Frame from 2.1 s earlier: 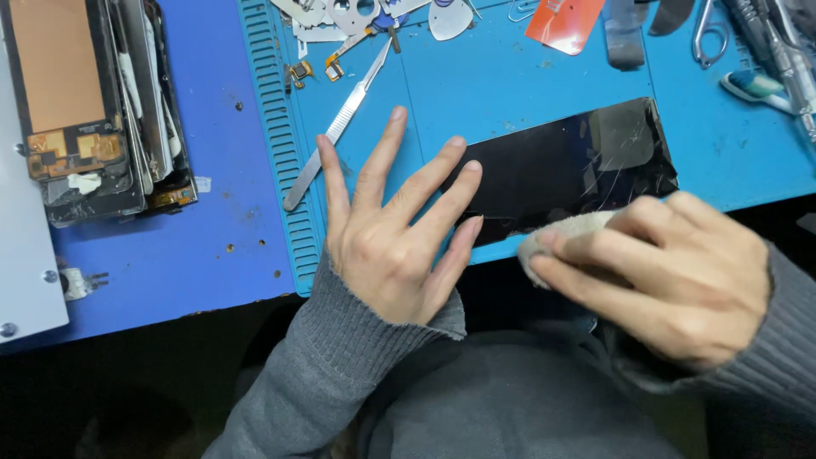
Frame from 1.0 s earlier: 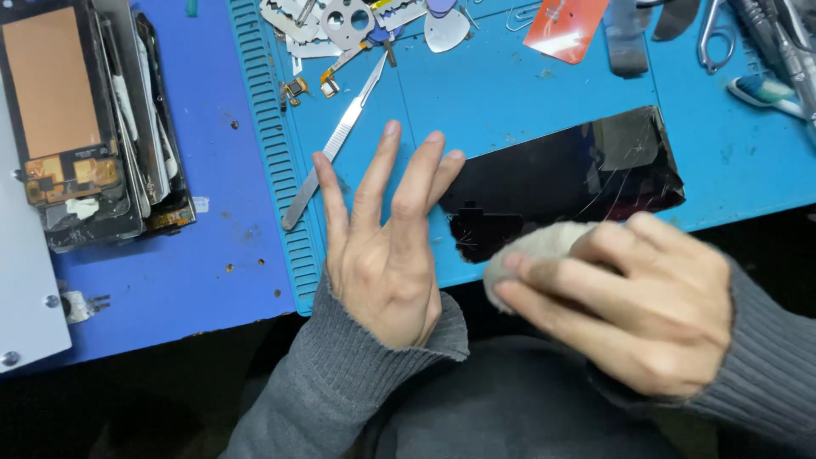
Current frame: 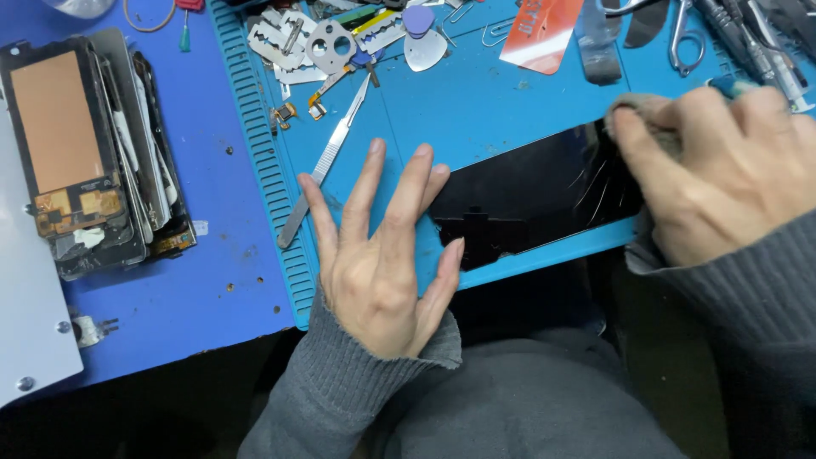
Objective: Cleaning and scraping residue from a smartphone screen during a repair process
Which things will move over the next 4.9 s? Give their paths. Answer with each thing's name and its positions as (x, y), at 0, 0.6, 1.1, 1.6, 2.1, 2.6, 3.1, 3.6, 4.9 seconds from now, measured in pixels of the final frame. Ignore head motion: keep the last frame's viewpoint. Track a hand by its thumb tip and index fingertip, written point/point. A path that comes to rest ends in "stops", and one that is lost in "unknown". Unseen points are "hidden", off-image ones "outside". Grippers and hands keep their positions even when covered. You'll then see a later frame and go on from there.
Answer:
grey cleaning cloth: (648, 128) (536, 160) (534, 212) (519, 227) (496, 201) (637, 138) (542, 158) (481, 191) (574, 232)
left hand: (458, 231)/(426, 166) (455, 228)/(426, 161) (455, 227)/(428, 160) (458, 232)/(435, 162) (452, 236)/(429, 162) (458, 239)/(430, 168) (459, 247)/(422, 165) (494, 263)/(414, 157) (472, 246)/(478, 190)
right hand: (638, 136)/(617, 100) (560, 192)/(517, 159) (556, 226)/(508, 197) (524, 240)/(489, 211) (494, 216)/(480, 184) (646, 154)/(618, 113) (533, 192)/(517, 162) (489, 215)/(472, 189) (574, 270)/(540, 232)

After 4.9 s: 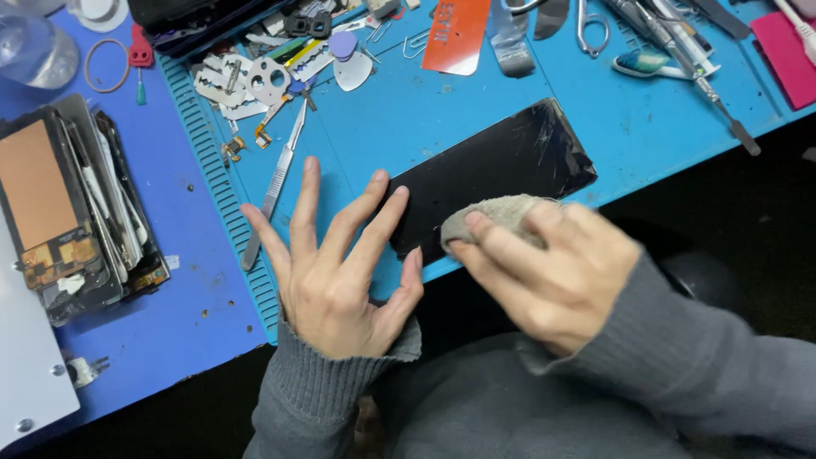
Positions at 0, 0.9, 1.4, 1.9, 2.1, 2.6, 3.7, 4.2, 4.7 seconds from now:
grey cleaning cloth: (497, 219) (564, 192) (564, 187) (588, 178) (570, 183) (526, 206) (568, 178) (579, 182) (581, 173)
right hand: (501, 255)/(470, 224) (601, 243)/(553, 201) (596, 239)/(550, 198) (618, 237)/(563, 190) (604, 236)/(554, 194) (560, 259)/(520, 224) (580, 228)/(544, 200) (614, 226)/(557, 188) (616, 222)/(556, 191)

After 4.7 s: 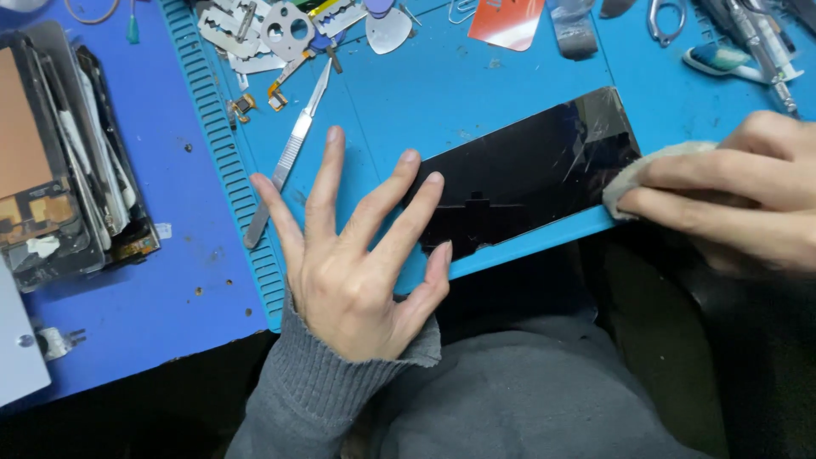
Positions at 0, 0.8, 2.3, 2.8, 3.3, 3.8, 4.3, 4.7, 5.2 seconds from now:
grey cleaning cloth: (648, 172) (617, 176) (592, 170) (554, 154) (449, 225) (527, 141) (636, 312) (803, 185) outside
left hand: (447, 234)/(441, 178) (445, 235)/(439, 180) (424, 226)/(415, 163) (362, 225)/(399, 142) (373, 204)/(386, 140) (394, 182)/(401, 146) (455, 222)/(403, 143) (468, 237)/(403, 149) (415, 235)/(362, 136)
right hand: (679, 230)/(617, 190) (645, 247)/(591, 202) (612, 224)/(569, 171) (563, 200)/(515, 158) (489, 225)/(447, 208) (532, 166)/(494, 134) (623, 308)/(566, 286) unknown

